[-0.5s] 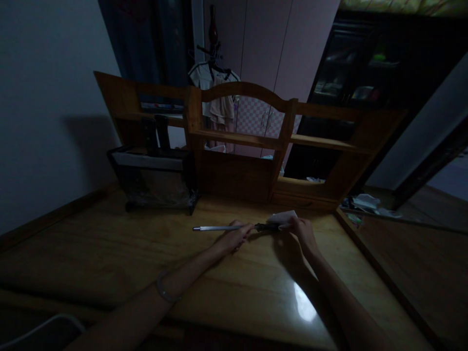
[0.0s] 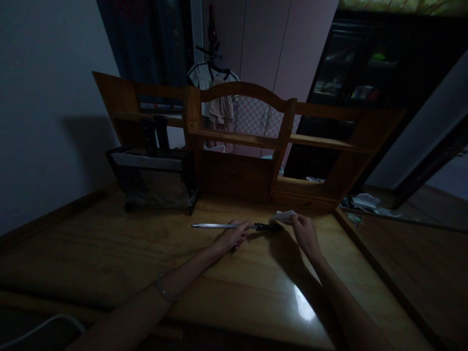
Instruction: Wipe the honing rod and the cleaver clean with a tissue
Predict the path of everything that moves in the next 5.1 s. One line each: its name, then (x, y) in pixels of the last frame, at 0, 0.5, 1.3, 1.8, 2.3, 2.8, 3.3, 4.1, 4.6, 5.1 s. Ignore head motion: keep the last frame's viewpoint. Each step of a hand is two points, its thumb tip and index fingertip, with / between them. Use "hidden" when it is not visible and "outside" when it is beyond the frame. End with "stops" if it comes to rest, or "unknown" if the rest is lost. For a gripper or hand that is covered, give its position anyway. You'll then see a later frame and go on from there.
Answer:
steel honing rod with black handle: (236, 226) (236, 226) (236, 226) (235, 226) (236, 226) (235, 228) (234, 229) (232, 236) (235, 238) (233, 233)
white tissue: (284, 216) (280, 220) (279, 220) (267, 223) (276, 220) (265, 220) (263, 220) (264, 224) (272, 215) (260, 221)
left hand: (252, 221)/(243, 233) (252, 220)/(243, 232) (252, 220)/(243, 233) (252, 221)/(243, 234) (251, 220)/(244, 235) (256, 224)/(252, 235) (254, 221)/(250, 239) (258, 234)/(249, 246) (256, 229)/(250, 242) (254, 224)/(252, 238)
right hand: (292, 216)/(282, 219) (288, 219)/(282, 227) (287, 219)/(280, 225) (277, 227)/(267, 226) (283, 223)/(277, 227) (274, 229)/(263, 221) (272, 228)/(262, 224) (273, 227)/(261, 222) (278, 222)/(269, 214) (270, 229)/(258, 219)

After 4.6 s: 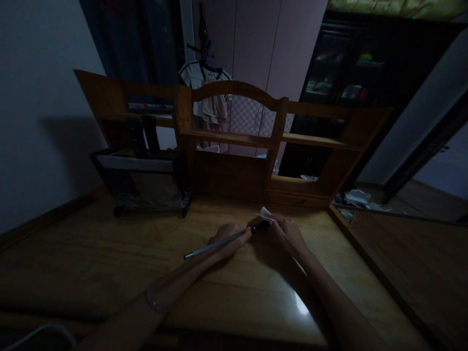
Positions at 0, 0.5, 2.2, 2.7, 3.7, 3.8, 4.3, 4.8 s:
steel honing rod with black handle: (230, 239) (228, 233) (221, 224) stops
white tissue: (266, 214) (255, 221) (263, 219) (256, 221) (257, 221) (253, 221) stops
left hand: (251, 229)/(246, 242) (249, 224)/(247, 238) (243, 218)/(238, 228) (243, 218)/(237, 229) (243, 218)/(235, 230) stops
right hand: (273, 221)/(264, 213) (265, 228)/(253, 219) (270, 224)/(262, 219) (264, 231)/(253, 219) (266, 228)/(256, 218) (263, 230)/(252, 219) (264, 229)/(253, 220) (265, 234)/(252, 214)

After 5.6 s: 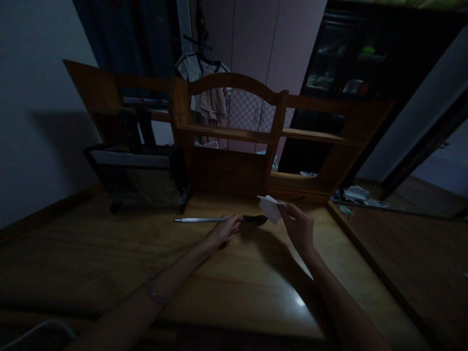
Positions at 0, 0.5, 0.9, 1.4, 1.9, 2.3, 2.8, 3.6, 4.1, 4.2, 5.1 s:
white tissue: (270, 208) (280, 210) (275, 211) (276, 214) (276, 210) (258, 211) (269, 201) (271, 211) (253, 216) (253, 217) (256, 219)
right hand: (283, 208)/(279, 204) (283, 206)/(281, 206) (278, 214)/(275, 212) (281, 212)/(278, 210) (286, 206)/(277, 204) (265, 219)/(258, 211) (274, 212)/(267, 200) (277, 214)/(273, 221) (258, 226)/(249, 213) (262, 224)/(253, 220) (265, 223)/(259, 229)

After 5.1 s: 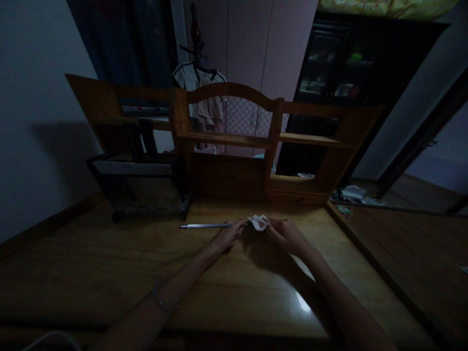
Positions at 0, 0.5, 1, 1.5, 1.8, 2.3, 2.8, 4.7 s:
white tissue: (258, 222) (269, 219) (261, 221) (272, 219) (278, 217) (262, 216) (264, 219) (259, 217)
right hand: (267, 226)/(262, 232) (274, 222)/(275, 232) (270, 226)/(261, 226) unknown

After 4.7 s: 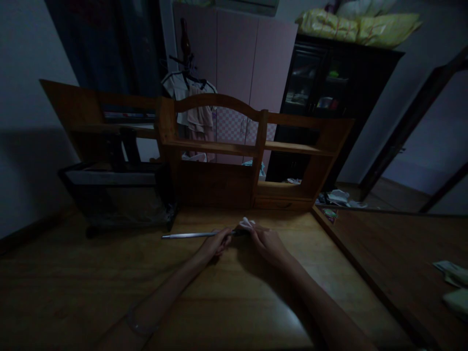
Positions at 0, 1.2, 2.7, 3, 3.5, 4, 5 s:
steel honing rod with black handle: (209, 234) hidden (221, 250) (222, 251) (225, 254) (226, 254) (225, 263)
white tissue: (246, 225) (260, 228) (263, 212) (246, 223) (243, 228) (259, 220) (240, 229)
right hand: (252, 231)/(244, 227) (264, 225)/(267, 239) (269, 219)/(261, 219) (255, 229)/(245, 227) (254, 228)/(253, 243) (272, 217)/(265, 222) (243, 239)/(240, 240)

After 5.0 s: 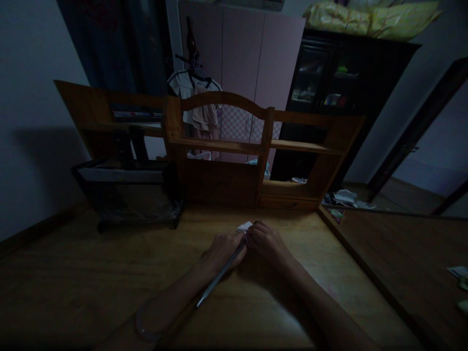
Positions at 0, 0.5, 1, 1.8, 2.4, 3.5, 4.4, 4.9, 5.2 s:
steel honing rod with black handle: (230, 260) (231, 257) (230, 260) (232, 260) (231, 256) (229, 255) (226, 250) (219, 238) (216, 232)
white tissue: (245, 227) (260, 217) (243, 232) (257, 220) (264, 216) (269, 216) (267, 215) (248, 230) (244, 229)
left hand: (245, 244)/(246, 240) (247, 241)/(246, 242) (246, 245)/(247, 242) (249, 246)/(247, 244) (247, 240)/(243, 244) (246, 239)/(243, 244) (246, 236)/(244, 248) (240, 227)/(235, 242) (239, 226)/(233, 238)
right hand: (248, 237)/(245, 238) (269, 218)/(265, 218) (251, 237)/(247, 234) (265, 220)/(263, 222) (271, 216)/(269, 217) (274, 214)/(272, 217) (273, 217)/(271, 217) (255, 234)/(248, 226) (250, 238)/(241, 225)

